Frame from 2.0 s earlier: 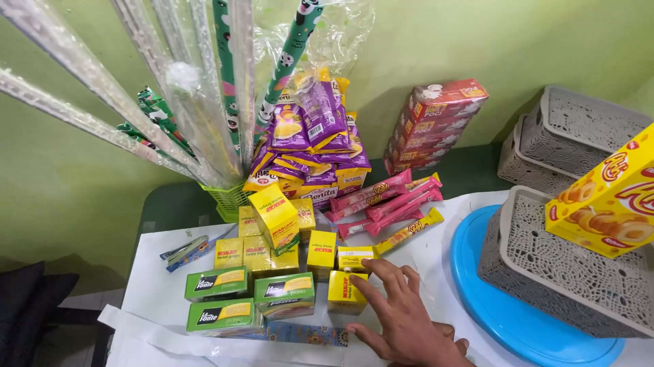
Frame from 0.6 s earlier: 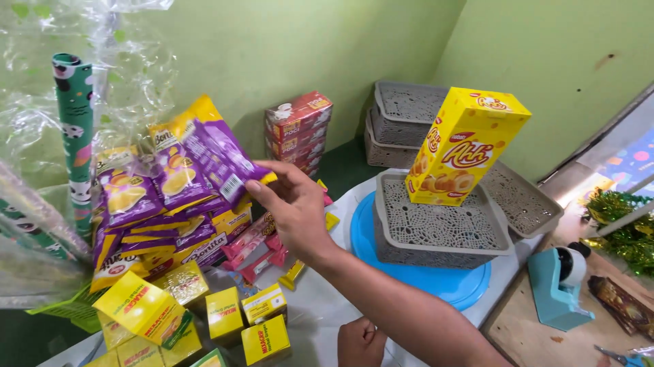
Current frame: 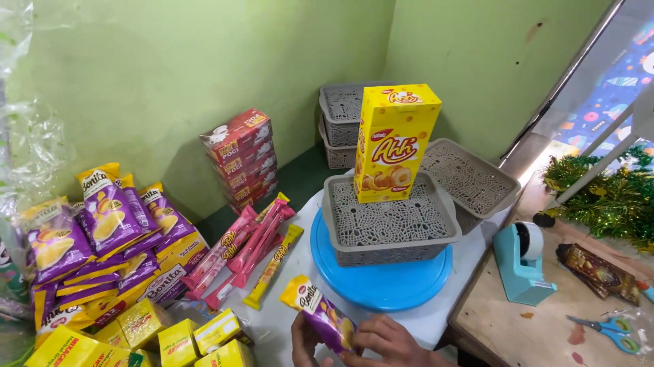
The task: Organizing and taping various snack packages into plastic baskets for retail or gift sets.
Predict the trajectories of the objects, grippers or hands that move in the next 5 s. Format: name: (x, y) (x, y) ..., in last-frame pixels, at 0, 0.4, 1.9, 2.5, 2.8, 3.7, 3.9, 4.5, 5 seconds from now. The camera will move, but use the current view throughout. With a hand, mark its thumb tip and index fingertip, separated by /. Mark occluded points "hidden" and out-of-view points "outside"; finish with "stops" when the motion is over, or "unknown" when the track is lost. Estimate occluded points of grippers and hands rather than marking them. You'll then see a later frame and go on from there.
purple and yellow Bonita snack packet: (321, 314) (350, 327) (356, 168) (358, 167) (364, 165) (371, 163) (376, 160) (392, 158) (399, 148)
blue round turntable: (380, 257) (380, 257) (380, 257) (380, 257) (388, 257) (394, 257) stops
tall yellow Ahh snack box: (394, 144) (394, 144) (394, 144) (394, 144) (394, 144) (396, 142) (399, 142) (402, 142) (416, 144)
left hand: (329, 349)/(307, 311) (315, 304)/(318, 314) (373, 186)/(347, 169) (369, 186)/(349, 171) (376, 179)/(356, 167) (382, 187)/(359, 176) (386, 189)/(361, 169) (380, 187)/(350, 166) (313, 264)/(307, 264)
right hand: (349, 365)/(347, 344) outside (429, 340)/(421, 322) (434, 339)/(424, 323) (434, 339)/(423, 322) (439, 341)/(428, 324) (438, 342)/(427, 324) (441, 337)/(431, 321) (430, 351)/(443, 348)

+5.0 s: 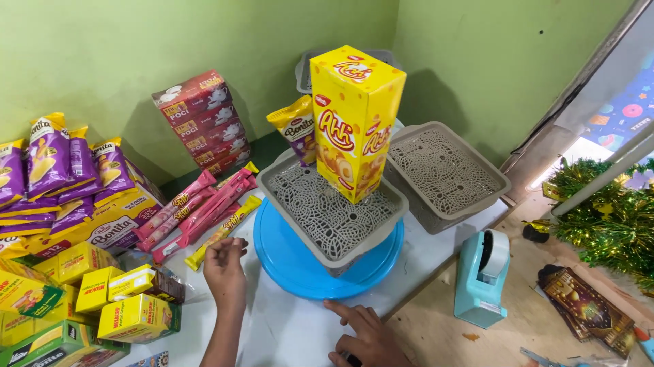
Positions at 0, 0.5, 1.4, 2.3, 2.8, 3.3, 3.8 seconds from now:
purple and yellow Bonita snack packet: (296, 129) (296, 129) (296, 129) (315, 126) stops
tall yellow Ahh snack box: (354, 124) (375, 140) (379, 134) (370, 134) stops
left hand: (236, 240)/(232, 239) (252, 249)/(250, 244) (257, 198)/(240, 178) (318, 152)/(324, 136) (320, 161)/(323, 138) (281, 162)/(267, 142) (261, 262)/(257, 255)
right hand: (328, 351)/(345, 352) (351, 308)/(365, 317) (367, 290)/(375, 294) (367, 288)/(373, 295) (367, 288)/(373, 294) (366, 290)/(373, 295) (374, 284)/(380, 287)

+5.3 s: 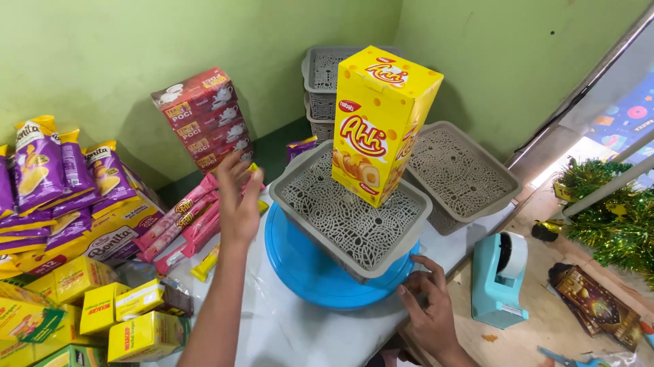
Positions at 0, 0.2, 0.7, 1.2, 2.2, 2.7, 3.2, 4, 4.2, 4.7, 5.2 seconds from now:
purple and yellow Bonita snack packet: (300, 150) (286, 146) (290, 144) (292, 143) (271, 125) (263, 257) (276, 247) (418, 223) stops
grey lace-pattern lidded basket: (349, 211) (348, 211) (348, 211) (348, 211) (348, 211) (348, 211) (346, 212) (349, 216) (341, 215) (338, 215) (333, 209)
tall yellow Ahh snack box: (382, 126) (377, 130) (377, 130) (377, 130) (377, 130) (377, 130) (378, 129) (393, 136) (400, 158) (322, 178) (296, 133)
left hand: (260, 175)/(241, 157) (282, 133)/(282, 135) (302, 155)/(291, 152) (302, 165)/(303, 154) (268, 128)/(254, 111) (282, 277)/(249, 255) (295, 287)/(272, 269) (299, 276)/(267, 248) (290, 275)/(262, 249) (278, 275)/(263, 253) (279, 274)/(265, 255)
right hand: (401, 285)/(403, 295) (399, 288)/(401, 295) (397, 289)/(400, 297) (395, 291)/(399, 293) (396, 295)/(401, 300) (397, 294)/(401, 296) (395, 294)/(398, 295) (389, 309)/(397, 317) (397, 313)/(393, 323) (391, 334)/(391, 343) (413, 293)/(409, 304)

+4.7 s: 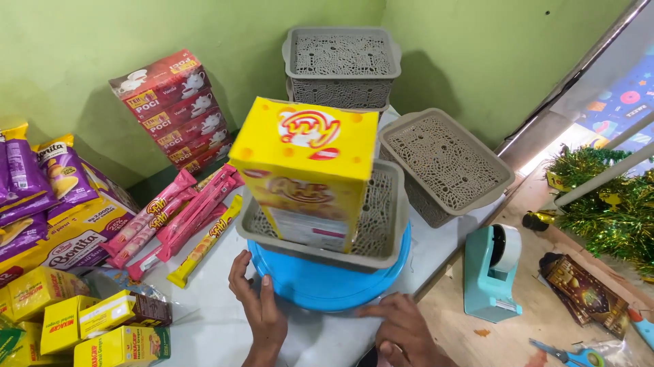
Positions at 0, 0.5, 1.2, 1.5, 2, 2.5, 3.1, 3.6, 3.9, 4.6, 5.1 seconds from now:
purple and yellow Bonita snack packet: (425, 232) (425, 232) (425, 232) (425, 232) (425, 232) (425, 232) (425, 232) (435, 250) (432, 249) (472, 348) hidden
tall yellow Ahh snack box: (309, 173) (277, 122) (291, 114) (295, 113) (298, 113) (314, 107) (317, 107) (317, 107) (320, 107) (324, 111) (324, 111)
left hand: (264, 277)/(247, 254) (265, 276)/(249, 255) (272, 274)/(254, 254) (271, 271)/(251, 252) (284, 274)/(255, 254) (275, 272)/(255, 261) (277, 270)/(265, 261) (278, 270)/(266, 261) (269, 271)/(263, 256) (290, 309)/(271, 290) (368, 300)/(373, 285)
right hand: (387, 339)/(387, 344) (408, 290)/(404, 301) (420, 277)/(433, 256) (420, 275)/(428, 262) (422, 276)/(433, 264) (418, 275)/(432, 248) (406, 277)/(424, 246) (407, 277)/(413, 254) (417, 271)/(419, 247) (486, 265)/(498, 253) (464, 270)/(490, 262)

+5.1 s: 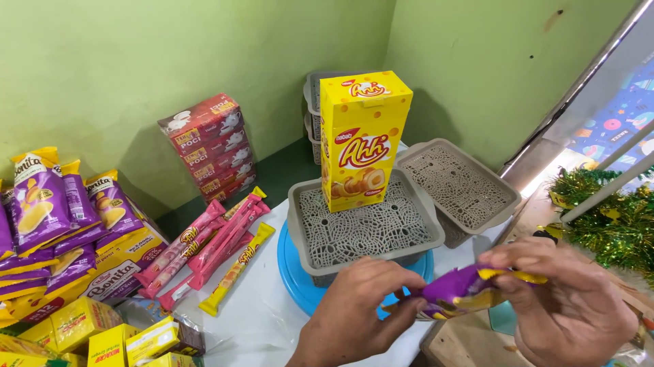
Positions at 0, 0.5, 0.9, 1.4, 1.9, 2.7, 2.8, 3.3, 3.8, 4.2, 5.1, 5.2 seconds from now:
purple and yellow Bonita snack packet: (472, 287) (298, 183) (318, 177) (348, 188) (496, 243) (439, 199) (436, 198) (441, 205) (453, 218) (416, 241) (393, 245) (393, 244)
blue round turntable: (355, 263) (358, 272) (358, 273) (357, 268) (357, 268) (357, 268) (357, 268) (357, 268) (363, 268) (378, 269) (370, 267) (370, 267)
grey lace-pattern lidded basket: (364, 224) (372, 227) (370, 232) (370, 220) (370, 220) (364, 225) (364, 222) (373, 227) (363, 231) (377, 235) (370, 236) (370, 236)
tall yellow Ahh snack box: (362, 141) (372, 143) (393, 144) (397, 147) (397, 147) (397, 147) (397, 147) (397, 147) (396, 153) (426, 177) stops
left hand: (424, 303)/(425, 290) (297, 219)/(292, 212) (313, 210)/(304, 202) (345, 233)/(335, 220) (372, 247)/(361, 218) (391, 263)/(376, 237) (406, 265)/(388, 226) (420, 236)/(404, 228) (412, 242)/(397, 238) (384, 258)/(375, 258) (387, 250)/(361, 223) (384, 250)/(360, 223)
right hand: (508, 271)/(529, 262) (396, 324)/(399, 306) (365, 362)/(364, 328) (419, 332)/(421, 294) (537, 274)/(541, 256) (421, 206)/(451, 195) (412, 202)/(444, 190) (448, 253)/(452, 239) (392, 361)/(395, 329) (414, 350)/(416, 335) (395, 299)/(395, 257) (393, 299)/(392, 253)

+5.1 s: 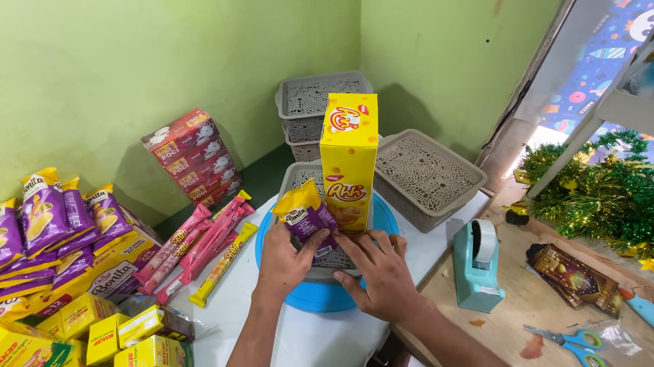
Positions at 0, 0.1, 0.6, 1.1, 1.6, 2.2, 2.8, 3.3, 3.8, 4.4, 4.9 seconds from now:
left hand: (327, 229)/(311, 209) (325, 229)/(310, 208) (319, 218)/(309, 197) (327, 215)/(309, 198) (324, 212)/(311, 195) (323, 212)/(309, 196) (324, 209)/(319, 196) (328, 231)/(306, 206) (325, 233)/(305, 224) stops
right hand: (337, 273)/(337, 236) (335, 272)/(334, 232) (331, 275)/(326, 244) (329, 279)/(328, 246) (332, 280)/(337, 248) (336, 277)/(336, 247) (331, 279)/(334, 232) (337, 281)/(338, 232) (502, 248)/(503, 256) (485, 270)/(493, 293) (497, 279)/(494, 290)

